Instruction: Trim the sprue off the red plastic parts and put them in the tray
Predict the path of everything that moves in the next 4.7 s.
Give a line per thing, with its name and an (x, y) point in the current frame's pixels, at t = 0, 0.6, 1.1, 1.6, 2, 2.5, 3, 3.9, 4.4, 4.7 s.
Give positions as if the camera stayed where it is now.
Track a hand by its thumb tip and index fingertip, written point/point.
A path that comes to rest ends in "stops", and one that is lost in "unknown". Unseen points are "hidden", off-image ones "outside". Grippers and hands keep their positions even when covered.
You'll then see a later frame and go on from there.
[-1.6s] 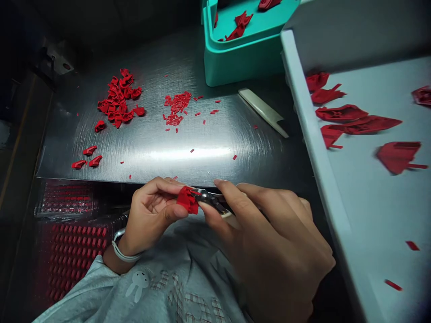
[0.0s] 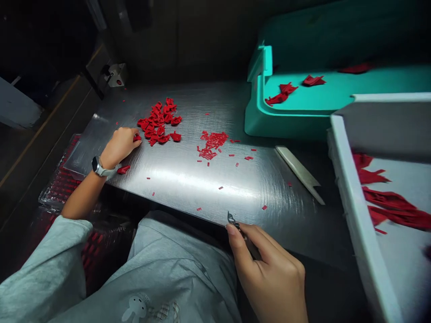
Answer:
metal clippers with cream handle: (234, 223) (226, 224) (235, 235) (245, 239) (248, 242) (246, 237) (239, 232) (242, 225) (241, 225) (240, 231)
red plastic part: (137, 138) (213, 212) (229, 227) (246, 233) (249, 238) (244, 235) (240, 231) (119, 138) stops
left hand: (138, 141)/(139, 141) (208, 210)/(194, 195) (221, 225)/(210, 213) (233, 235)/(230, 218) (237, 242)/(234, 224) (235, 239)/(226, 220) (233, 233)/(222, 217) (118, 141)/(124, 137) (154, 141)/(156, 136) (151, 146)/(157, 136)
right hand: (228, 223)/(225, 232) (216, 220)/(207, 219) (227, 230)/(228, 222) (239, 233)/(241, 223) (238, 236)/(245, 225) (251, 241)/(241, 224) (243, 232)/(234, 237) (246, 224)/(232, 242) (248, 224)/(232, 242) (247, 229)/(228, 245)

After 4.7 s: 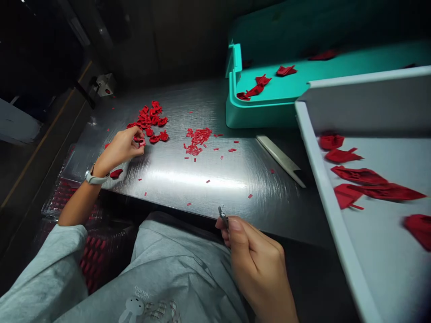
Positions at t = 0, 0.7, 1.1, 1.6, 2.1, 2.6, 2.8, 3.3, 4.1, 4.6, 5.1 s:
metal clippers with cream handle: (224, 219) (220, 221) (225, 224) (224, 225) (224, 224) (220, 221) (209, 209) (231, 211) (230, 219) (213, 230) (209, 229)
red plastic part: (139, 140) (207, 209) (207, 217) (206, 217) (207, 217) (205, 213) (201, 205) (127, 158) stops
red plastic part: hidden (156, 139) (156, 139) (156, 139) (156, 139) (156, 139) (156, 139) (156, 139) (169, 165) (191, 211) (202, 207)
left hand: (141, 149)/(145, 139) (203, 209)/(200, 200) (205, 218)/(201, 209) (202, 220)/(196, 210) (205, 222)/(195, 213) (205, 215)/(194, 208) (203, 205)/(191, 203) (133, 160)/(132, 158) (168, 162)/(174, 165) (189, 212)/(201, 210) (208, 223)/(210, 205)
right hand: (227, 216)/(215, 234) (218, 222)/(213, 215) (218, 222)/(221, 211) (216, 222)/(222, 212) (217, 223)/(221, 214) (213, 217)/(217, 218) (216, 211)/(213, 229) (236, 207)/(216, 223) (238, 212)/(216, 230) (220, 215)/(200, 246) (211, 212)/(190, 244)

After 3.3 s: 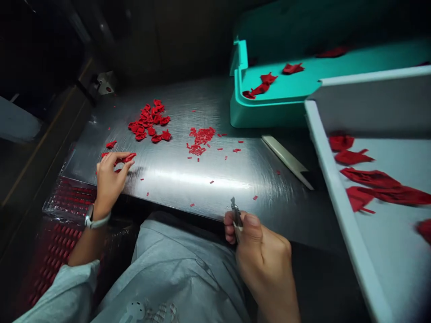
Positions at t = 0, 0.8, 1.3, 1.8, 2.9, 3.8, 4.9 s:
metal clippers with cream handle: (236, 214) (235, 222) (217, 234) (214, 232) (224, 232) (227, 231) hidden
red plastic part: (156, 139) (172, 165) (196, 214) (208, 209) (210, 230) (212, 226) (198, 213)
left hand: (134, 159)/(133, 158) (170, 162)/(177, 165) (193, 214)/(205, 212) (213, 226)/(214, 207) (218, 244)/(209, 225) (215, 237)/(209, 218) (205, 213)/(190, 207)
right hand: (242, 210)/(219, 225) (244, 215)/(220, 233) (226, 218)/(204, 249) (217, 215)/(194, 247) (213, 231)/(219, 217) (216, 229)/(224, 218) unknown

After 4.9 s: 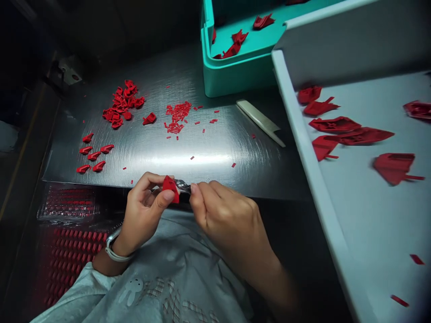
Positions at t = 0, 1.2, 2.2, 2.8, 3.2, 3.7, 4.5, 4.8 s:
metal clippers with cream handle: hidden (225, 192) (198, 208) (197, 205) (207, 206) (210, 208) (206, 200) (203, 198)
red plastic part: (170, 188) hidden (108, 155) stops
red plastic part: (150, 118) (157, 124) (182, 196) (165, 192) (181, 202) (187, 204) (190, 198) (187, 196)
left hand: (179, 187)/(169, 185) (164, 125)/(161, 125) (184, 195)/(196, 180) (172, 188)/(172, 179) (178, 214)/(185, 194) (188, 219)/(189, 197) (197, 210)/(184, 194) (191, 203)/(180, 191)

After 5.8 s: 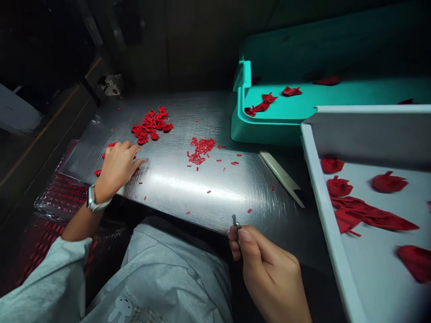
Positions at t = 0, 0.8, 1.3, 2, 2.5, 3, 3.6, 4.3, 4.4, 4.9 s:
metal clippers with cream handle: (236, 226) (209, 235) (212, 239) (222, 242) (226, 242) (227, 243) (203, 225) (203, 210) (207, 211) (205, 217)
red plastic part: (158, 187) (133, 168) stops
red plastic part: (154, 136) (194, 219) (205, 226) (207, 238) (214, 239) (218, 241) (200, 225) (126, 174) stops
red plastic part: (143, 139) (143, 139) (143, 139) (143, 139) (143, 139) (143, 139) (143, 139) (143, 139) (143, 139) (164, 175)
left hand: (143, 158)/(142, 150) (189, 226)/(189, 218) (193, 232)/(209, 214) (198, 250)/(204, 225) (203, 253)/(207, 226) (200, 257)/(204, 226) (201, 233)/(189, 217) (127, 176)/(130, 165) (137, 156)/(138, 147) (160, 172)/(165, 175)
right hand: (235, 225)/(227, 246) (210, 226)/(201, 250) (211, 229)/(210, 267) (216, 241)/(217, 232) (218, 238)/(220, 231) (220, 239)/(223, 241) (199, 223)/(205, 241) (200, 212)/(202, 231) (203, 214)/(207, 235) (202, 215)/(202, 239)

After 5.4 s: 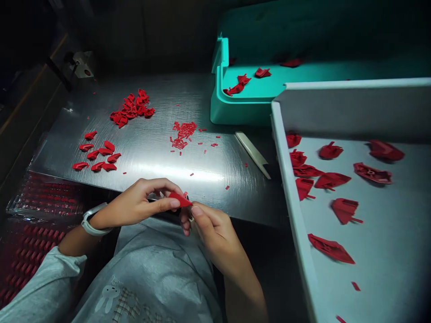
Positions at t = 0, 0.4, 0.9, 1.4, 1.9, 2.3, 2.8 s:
metal clippers with cream handle: (191, 212) (195, 205) (197, 217) (200, 217) (203, 218) (202, 218) (196, 213)
red plastic part: (179, 200) (188, 193) (187, 204) (186, 218) (186, 216) (189, 217) (185, 212)
left hand: (184, 201)/(183, 199) (187, 198)/(189, 190) (195, 213)/(200, 195) (183, 226)/(189, 210) (187, 223)/(190, 212) (193, 225)/(189, 213) (191, 215)/(185, 209)
right hand: (190, 201)/(184, 228) (198, 195)/(183, 222) (196, 211)/(189, 231) (197, 219)/(198, 214) (201, 217)/(203, 212) (201, 218)/(202, 215) (192, 213)/(199, 218)

